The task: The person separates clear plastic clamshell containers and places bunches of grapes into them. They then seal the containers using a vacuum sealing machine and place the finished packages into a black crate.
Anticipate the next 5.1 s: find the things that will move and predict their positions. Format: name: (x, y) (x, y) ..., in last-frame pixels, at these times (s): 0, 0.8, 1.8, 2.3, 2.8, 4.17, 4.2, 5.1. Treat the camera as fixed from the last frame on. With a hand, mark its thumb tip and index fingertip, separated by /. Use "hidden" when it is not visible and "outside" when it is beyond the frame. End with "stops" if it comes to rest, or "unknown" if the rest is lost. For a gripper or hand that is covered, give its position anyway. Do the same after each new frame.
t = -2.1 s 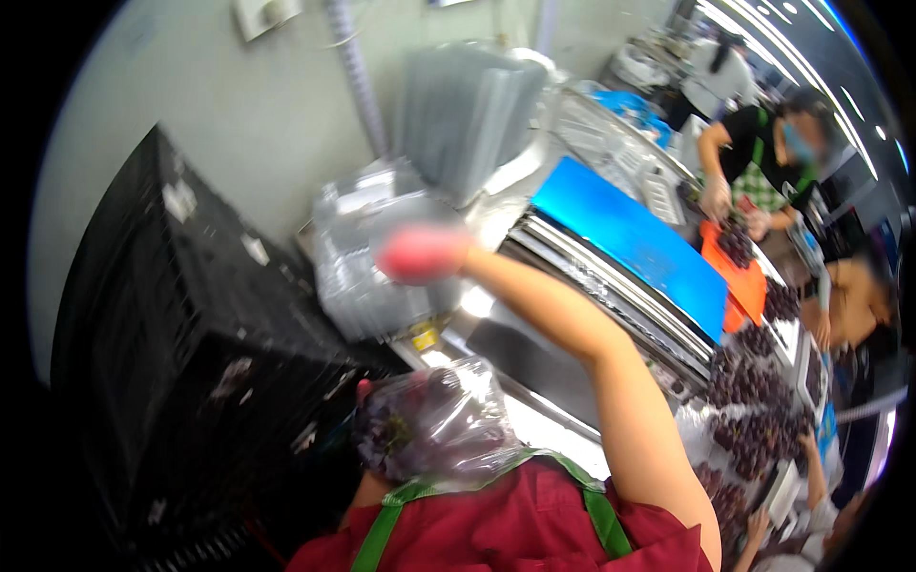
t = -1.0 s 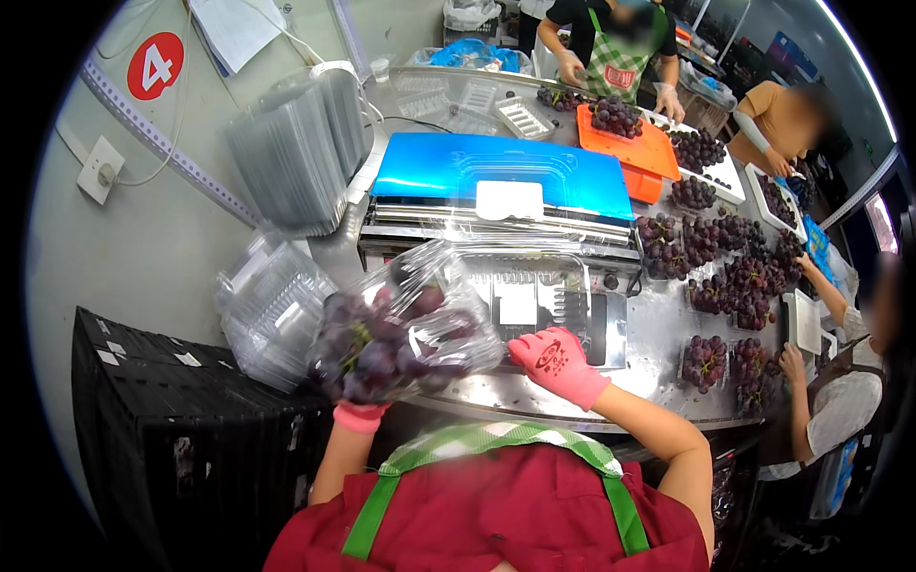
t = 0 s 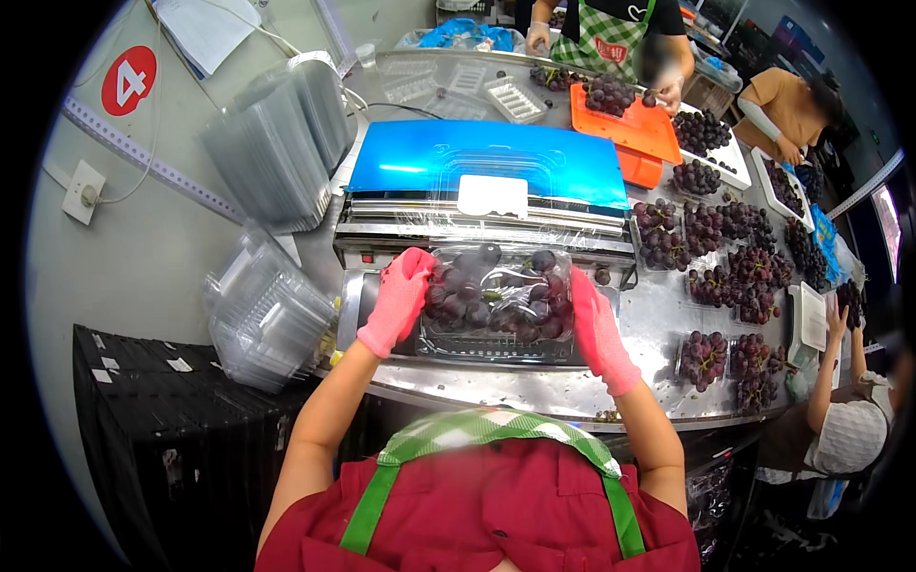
film-wrapped tray of dark grapes: (498, 293) (495, 306) (497, 301) (585, 423) outside hidden hidden hidden
clear clamshell with purple label: (495, 272) (512, 280) (508, 309) (595, 460) outside hidden hidden hidden
left hand: (427, 268)/(434, 273) (406, 270)/(405, 264) (417, 323)/(420, 325) (489, 433)/(483, 424) outside outside outside (343, 387)/(332, 371)
right hand: (577, 277)/(554, 274) (516, 240)/(537, 229) (556, 326)/(544, 329) (598, 464)/(594, 450) outside outside outside (267, 319)/(270, 309)

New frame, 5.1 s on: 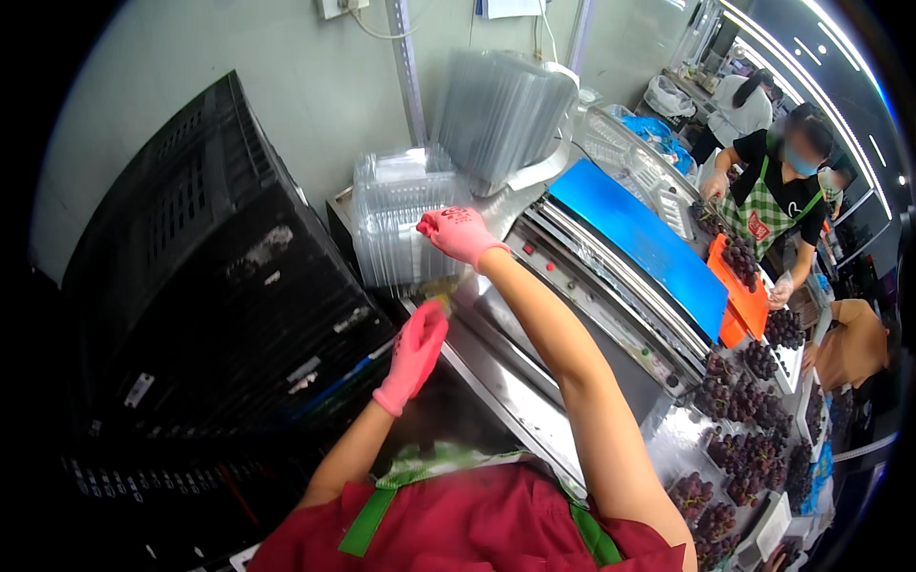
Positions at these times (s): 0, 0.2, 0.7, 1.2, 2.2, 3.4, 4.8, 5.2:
film-wrapped tray of purple grapes: outside outside outside outside outside (661, 453) (591, 385) (590, 389)
clear clamshell with purple label: (408, 222) (408, 225) (432, 171) (696, 471) (669, 552) (610, 351) stops
left hand: (442, 324)/(440, 307) (428, 314)/(430, 300) (432, 266)/(404, 233) (677, 418)/(676, 411) (679, 539)/(675, 538) (589, 315)/(593, 296) (563, 337)/(572, 332) (566, 334)/(570, 329)
right hand: (421, 225)/(424, 221) (431, 224)/(437, 232) (462, 152)/(459, 157) (638, 539)/(646, 541) outside (720, 479)/(703, 458) (643, 390)/(654, 378) (631, 402)/(638, 388)

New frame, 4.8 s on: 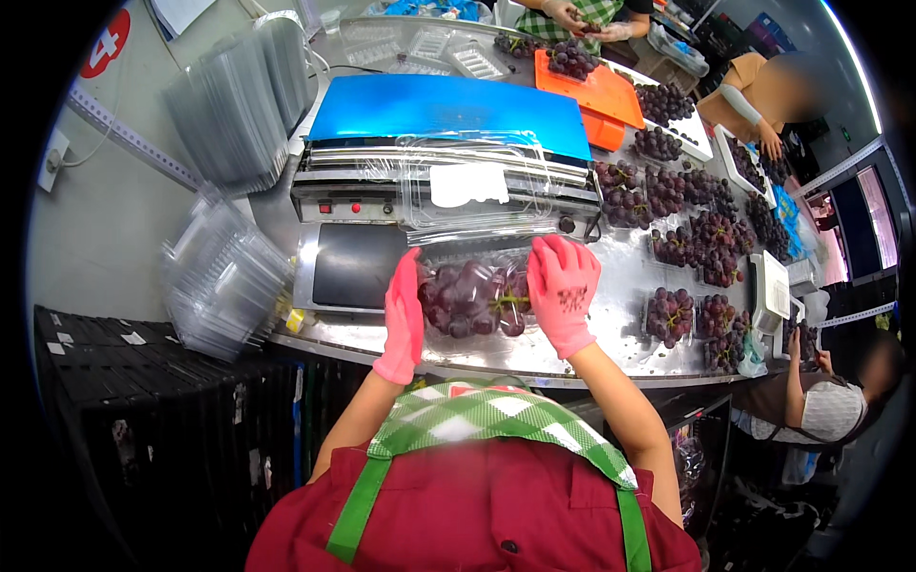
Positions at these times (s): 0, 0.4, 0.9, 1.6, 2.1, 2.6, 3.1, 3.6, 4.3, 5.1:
film-wrapped tray of purple grapes: (477, 293) (482, 295) (484, 296) (464, 284) (620, 404) (646, 439) (659, 445) (660, 514) (611, 565) (681, 496)
clear clamshell with purple label: (475, 240) (475, 240) (481, 240) (456, 276) (618, 397) (647, 438) (660, 443) (660, 514) (609, 565) (682, 495)
film-wrapped tray of dark grapes: (687, 466) (687, 466) (687, 466) (687, 466) (687, 466) (687, 466) (687, 466) (687, 466) (665, 444) (731, 411)
left hand: (413, 268)/(423, 253) (415, 262)/(421, 251) (392, 321)/(418, 333) (405, 333)/(388, 306) (586, 417)/(588, 390) (627, 438)/(630, 432) (650, 445)/(657, 440) (678, 500)/(673, 496) (688, 421)/(683, 423) (742, 367)/(738, 369)
right hand: (537, 261)/(539, 243) (536, 276)/(534, 258) (590, 134)/(560, 144) (534, 326)/(542, 318) (635, 450)/(642, 444) (629, 486)/(631, 484) (642, 486)/(641, 483) (651, 548)/(653, 536) outside/(592, 559) (670, 529)/(666, 520)

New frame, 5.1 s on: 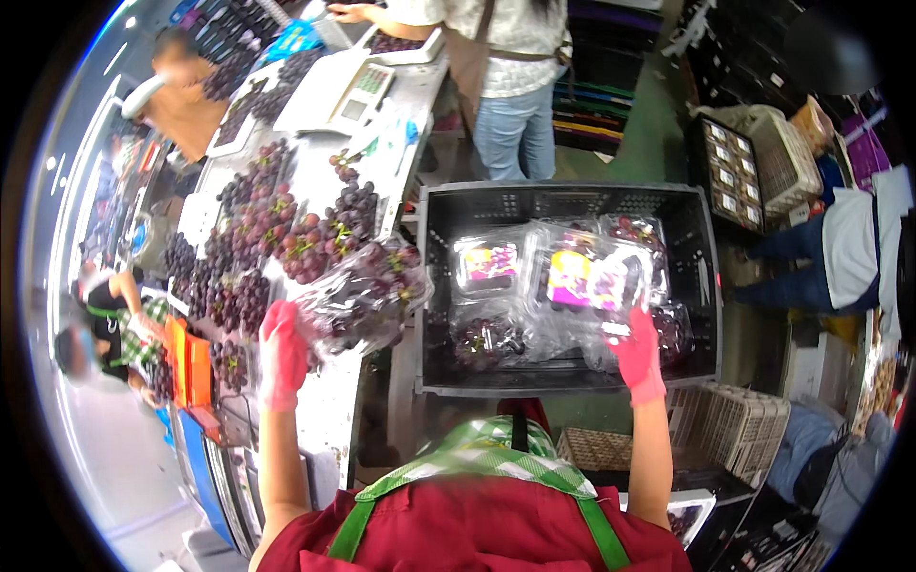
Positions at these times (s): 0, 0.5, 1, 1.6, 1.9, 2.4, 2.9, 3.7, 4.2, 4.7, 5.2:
film-wrapped tray of purple grapes: (587, 279) (488, 238) stops
clear clamshell with purple label: (587, 276) (486, 236) stops
film-wrapped tray of dark grapes: (361, 297) (359, 396) (356, 424) (326, 436) (308, 447) (308, 447) (308, 447) (308, 447) (336, 423) (259, 480) (255, 549)
clear clamshell with purple label: hidden hidden hidden hidden hidden hidden outside (252, 525) stops
left hand: (287, 307)/(292, 310) (290, 412)/(302, 420) (319, 437)/(331, 434) (320, 449)/(328, 445) (314, 483)/(313, 474) outside outside (301, 538)/(281, 536) (318, 450)/(335, 442) (264, 507)/(267, 492) (249, 562)/(261, 554)
right hand: (639, 311)/(634, 293) (533, 250)/(562, 231) (389, 374)/(376, 367) (321, 407)/(335, 388) (323, 405)/(328, 382) (284, 485)/(276, 471) (286, 507)/(278, 491) (305, 454)/(304, 437) (319, 387)/(335, 379) (245, 462)/(239, 430) (247, 522)/(246, 518)

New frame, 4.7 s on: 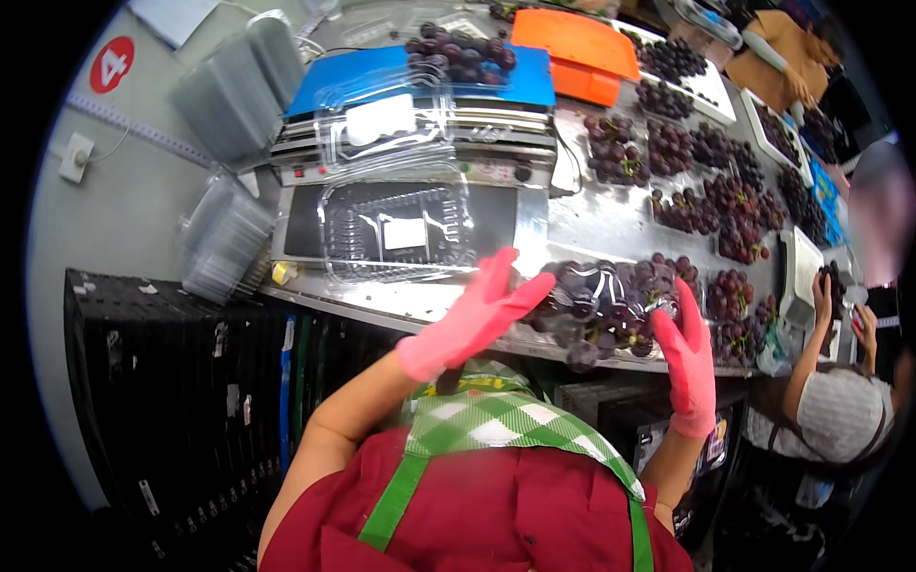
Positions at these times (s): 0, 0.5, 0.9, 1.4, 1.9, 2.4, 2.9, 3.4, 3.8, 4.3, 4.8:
film-wrapped tray of dark grapes: (601, 306) (377, 219) (385, 227) (380, 228) (380, 228) (408, 232) (677, 425) (668, 509) (686, 515) (686, 484) (688, 487)
clear clamshell with purple label: (392, 179) (392, 179) (392, 179) (392, 179) (389, 228) (394, 222) (672, 416) (668, 508) (690, 518) (691, 490) (696, 494)
left hand: (535, 293)/(515, 255) (324, 191)/(343, 206) (347, 218)/(352, 194) (320, 244)/(313, 240) (314, 292)/(351, 301) (337, 280)/(343, 293) (640, 431)/(620, 427) (655, 509)/(645, 504) (647, 519)/(640, 519) stops
right hand: (653, 313)/(666, 282) (440, 206)/(446, 202) (408, 200)/(430, 196) (422, 160)/(447, 135) (438, 209)/(443, 158) (480, 252)/(485, 251) (640, 466)/(634, 459) (625, 529)/(624, 527) (671, 541)/(675, 538) (708, 496)/(709, 489) (696, 519)/(700, 513)

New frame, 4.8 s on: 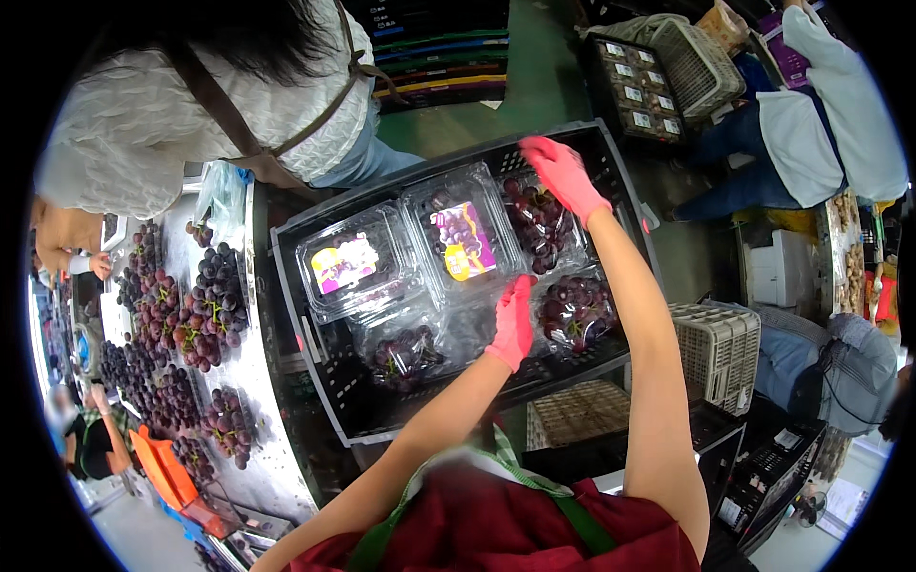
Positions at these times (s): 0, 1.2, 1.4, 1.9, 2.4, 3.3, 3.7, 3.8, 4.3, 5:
film-wrapped tray of red grapes: (541, 222) (586, 218) (615, 247) (345, 496) outside outside outside outside outside outside
left hand: (529, 281)/(534, 278) (538, 274)/(548, 252) (514, 282)/(567, 269) (336, 503)/(332, 463) outside outside outside outside outside outside
right hand: (537, 161)/(528, 150) (628, 169)/(620, 164) (676, 203)/(671, 195) (346, 390)/(346, 398) outside outside outside outside outside outside

